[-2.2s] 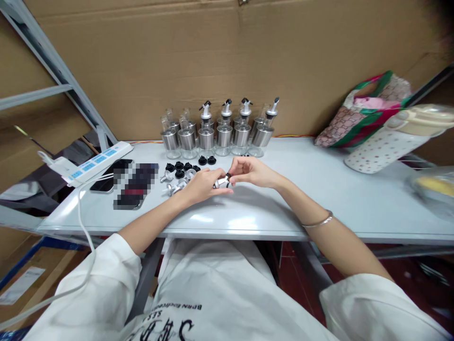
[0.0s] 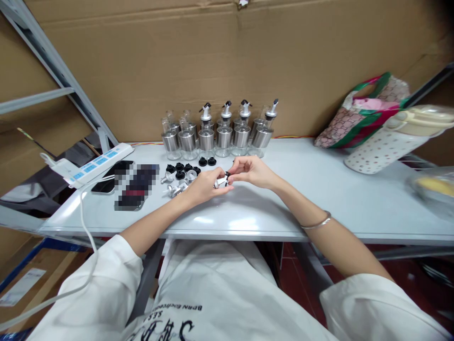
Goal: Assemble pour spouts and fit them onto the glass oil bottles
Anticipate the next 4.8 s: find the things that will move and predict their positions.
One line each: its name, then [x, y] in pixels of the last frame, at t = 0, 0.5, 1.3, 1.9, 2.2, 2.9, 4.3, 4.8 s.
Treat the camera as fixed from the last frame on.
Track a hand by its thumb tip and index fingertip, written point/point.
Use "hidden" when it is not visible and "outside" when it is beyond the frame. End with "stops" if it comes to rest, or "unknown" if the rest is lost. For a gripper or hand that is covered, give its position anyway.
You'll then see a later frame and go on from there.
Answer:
left hand: [231, 188]/[222, 182] [231, 187]/[221, 180] [233, 197]/[221, 179] [236, 200]/[216, 190] [237, 201]/[216, 190] [235, 193]/[215, 184] [226, 183]/[224, 180] [225, 182]/[223, 179]

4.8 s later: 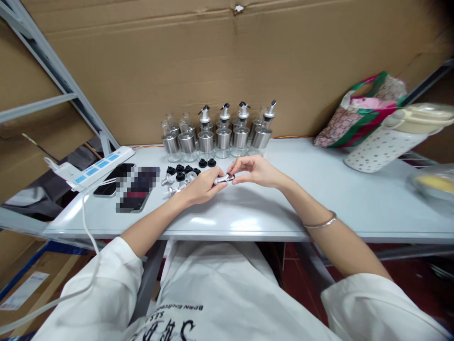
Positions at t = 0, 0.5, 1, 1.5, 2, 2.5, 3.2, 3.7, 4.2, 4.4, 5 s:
silver pour spout with black cap and stopper: [223, 179] [223, 183] [223, 176] [223, 178] [223, 177] [218, 174] [216, 166] [209, 148] [237, 146] [250, 139] [247, 135]
glass oil bottle with steel sleeve: [187, 145] [187, 145] [187, 145] [187, 145] [187, 145] [187, 145] [187, 145] [187, 145] [187, 136] [195, 133] [228, 182]
left hand: [225, 183]/[222, 180] [229, 190]/[224, 184] [231, 186]/[224, 170] [232, 190]/[225, 173] [232, 185]/[220, 174] [224, 177]/[211, 179] [222, 173]/[214, 173] [197, 150]/[193, 137] [184, 118]/[175, 107] [194, 111]/[183, 96] [237, 170]/[222, 151]
right hand: [232, 185]/[236, 177] [233, 188]/[235, 179] [234, 182]/[236, 172] [233, 183]/[232, 174] [234, 181]/[234, 173] [230, 180]/[230, 173] [219, 164]/[217, 166] [206, 135]/[209, 149] [236, 129]/[236, 142] [248, 130]/[253, 131] [249, 147]/[241, 127]

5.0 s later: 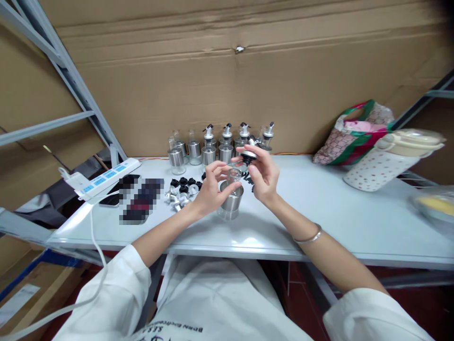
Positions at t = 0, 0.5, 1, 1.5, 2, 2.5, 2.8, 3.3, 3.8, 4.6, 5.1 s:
silver pour spout with black cap and stopper: [248, 154] [233, 166] [231, 169] [226, 175] [224, 178] [225, 180] [225, 181] [231, 175] [246, 165] [190, 133] [188, 136]
glass oil bottle with steel sleeve: [231, 196] [228, 202] [227, 203] [223, 205] [223, 206] [224, 208] [223, 209] [227, 203] [235, 184] [192, 155] [191, 158]
left hand: [240, 186]/[225, 168] [241, 192]/[227, 159] [238, 192]/[231, 163] [235, 192]/[229, 167] [235, 192]/[227, 173] [231, 191]/[226, 177] [231, 191]/[228, 178] [241, 202]/[229, 169] [244, 196]/[236, 176] [196, 167]/[187, 160] [195, 168]/[187, 161]
right hand: [251, 165]/[243, 147] [236, 185]/[229, 163] [235, 186]/[228, 167] [233, 190]/[229, 173] [231, 196]/[227, 177] [232, 195]/[225, 181] [232, 192]/[225, 184] [236, 184]/[230, 181] [247, 178]/[246, 175] [255, 163]/[254, 155] [254, 163]/[250, 157]

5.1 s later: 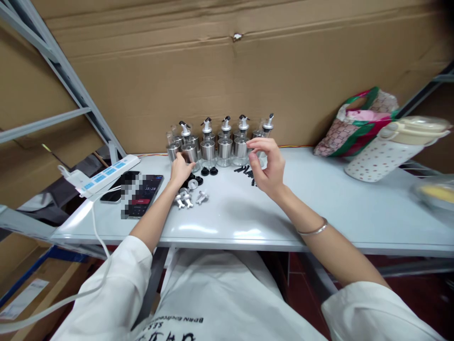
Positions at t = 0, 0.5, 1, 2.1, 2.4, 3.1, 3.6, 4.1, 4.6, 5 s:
silver pour spout body: [201, 197] [201, 197] [210, 194] [233, 170] [232, 173] [232, 180] [230, 187] stops
left hand: [194, 164]/[186, 157] [191, 163]/[191, 161] [215, 175]/[220, 176] [232, 187]/[235, 175] [232, 186]/[236, 179] [239, 199]/[239, 182] [240, 204]/[236, 193] [239, 198]/[237, 190] stops
right hand: [252, 155]/[248, 150] [219, 190]/[215, 192] [222, 200]/[220, 203] [236, 173]/[235, 168] [232, 175]/[231, 174] [234, 173]/[238, 174] [232, 183]/[234, 182] [239, 170]/[241, 174] [262, 176]/[256, 180] [266, 180]/[261, 182]

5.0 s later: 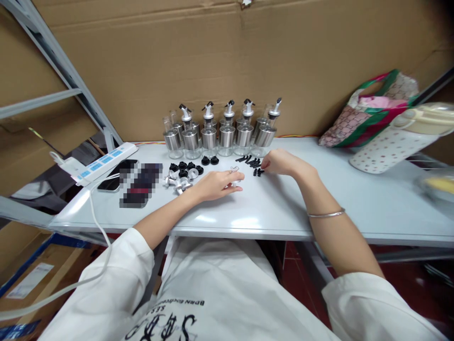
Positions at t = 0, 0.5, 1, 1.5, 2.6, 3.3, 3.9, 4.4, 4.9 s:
small black spout cap: hidden hidden hidden [261, 170] [239, 168] [239, 167] [240, 169] [239, 172] [238, 174]
left hand: [240, 189]/[241, 181] [241, 189]/[241, 181] [241, 189]/[241, 181] [241, 189]/[241, 180] [241, 192]/[240, 185] [242, 193]/[241, 186] [241, 191]/[240, 185] [241, 195]/[241, 188] [231, 190]/[237, 188]
right hand: [268, 170]/[263, 172] [268, 172]/[262, 173] [268, 169]/[264, 172] [266, 174]/[262, 175] [241, 172]/[243, 169] [240, 171]/[244, 168] [241, 172]/[239, 168] [238, 173]/[244, 174] [238, 176]/[245, 178]

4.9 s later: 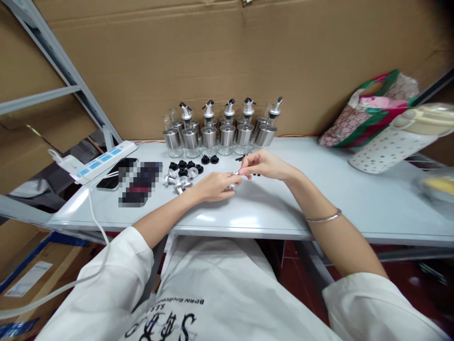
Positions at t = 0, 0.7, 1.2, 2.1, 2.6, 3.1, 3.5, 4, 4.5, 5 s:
silver pour spout body: [233, 182] [234, 179] [232, 177] [235, 164] [235, 163] [237, 160] [239, 153] [240, 155] [240, 159] [241, 162]
black spout stopper: [205, 159] [205, 159] [205, 159] [205, 160] [207, 162] [209, 164] [224, 163] [228, 163] [233, 162] [236, 163]
left hand: [230, 189]/[236, 187] [227, 188]/[237, 186] [226, 183]/[231, 176] [202, 162]/[208, 157] [202, 164]/[210, 158] [203, 167]/[210, 162] [219, 170]/[229, 155] [224, 169]/[232, 153] [228, 168]/[235, 156] [230, 171]/[235, 157]
right hand: [238, 175]/[245, 177] [237, 175]/[245, 177] [232, 172]/[241, 174] [237, 159]/[243, 169] [236, 159]/[241, 167] [237, 158]/[238, 160] [240, 152]/[240, 152] [239, 154]/[240, 155] [240, 157]/[242, 159] [241, 159]/[241, 161]

